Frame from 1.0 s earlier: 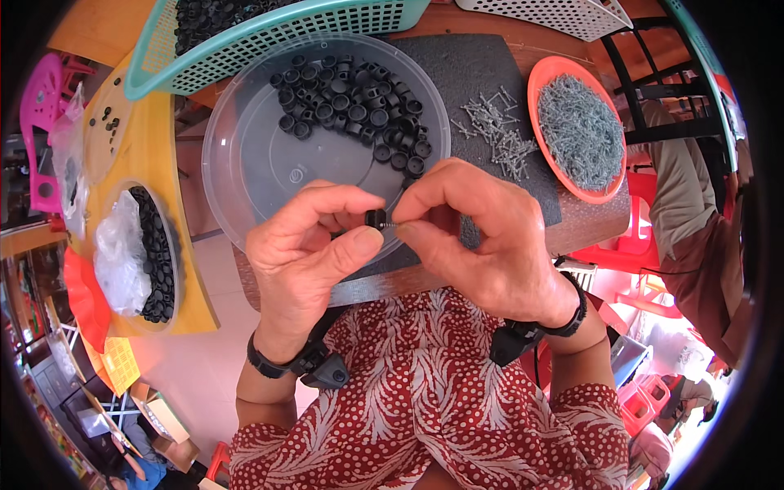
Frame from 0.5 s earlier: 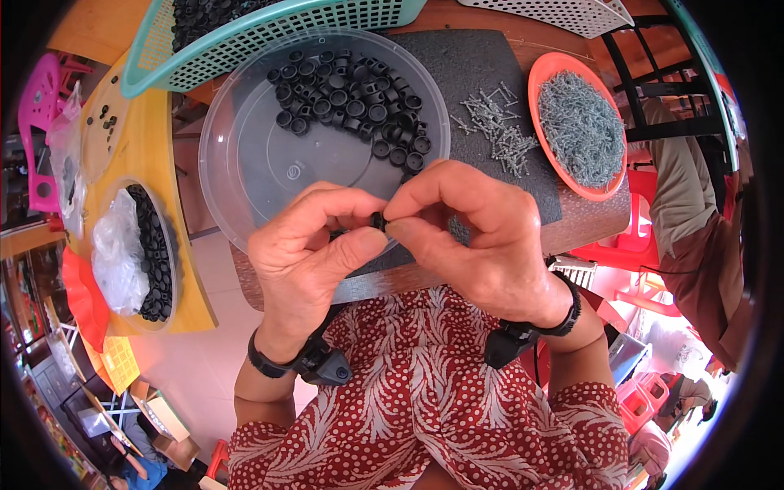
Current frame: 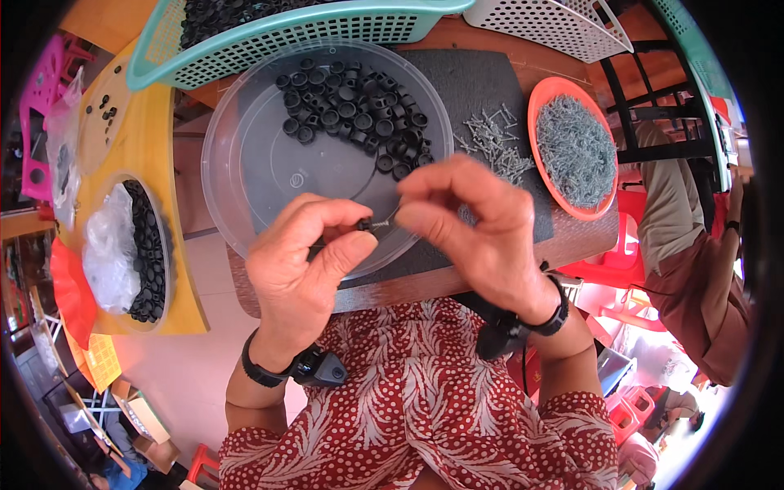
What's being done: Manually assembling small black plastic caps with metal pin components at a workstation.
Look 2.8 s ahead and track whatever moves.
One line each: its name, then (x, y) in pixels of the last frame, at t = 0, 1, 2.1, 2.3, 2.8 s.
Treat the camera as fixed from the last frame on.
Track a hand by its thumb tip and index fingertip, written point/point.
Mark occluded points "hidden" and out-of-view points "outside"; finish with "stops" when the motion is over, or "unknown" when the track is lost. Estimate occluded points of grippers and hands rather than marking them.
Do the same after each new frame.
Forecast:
small black plastic cap: (365, 225) (349, 206) (356, 208) (360, 212) (375, 220)
small coiled metal pin: (380, 224) (364, 203) (369, 206) (377, 212) hidden
black plastic ring-shaped cap: hidden (412, 151) (395, 199) (393, 205) (396, 211)
left hand: (373, 240)/(361, 218) (353, 218)/(346, 199) (355, 222)/(352, 191) (360, 229)/(352, 195) (383, 233)/(367, 205)
right hand: (414, 211)/(419, 192) (426, 165)/(422, 143) (408, 211)/(402, 186) (410, 212)/(399, 186) (413, 210)/(396, 187)

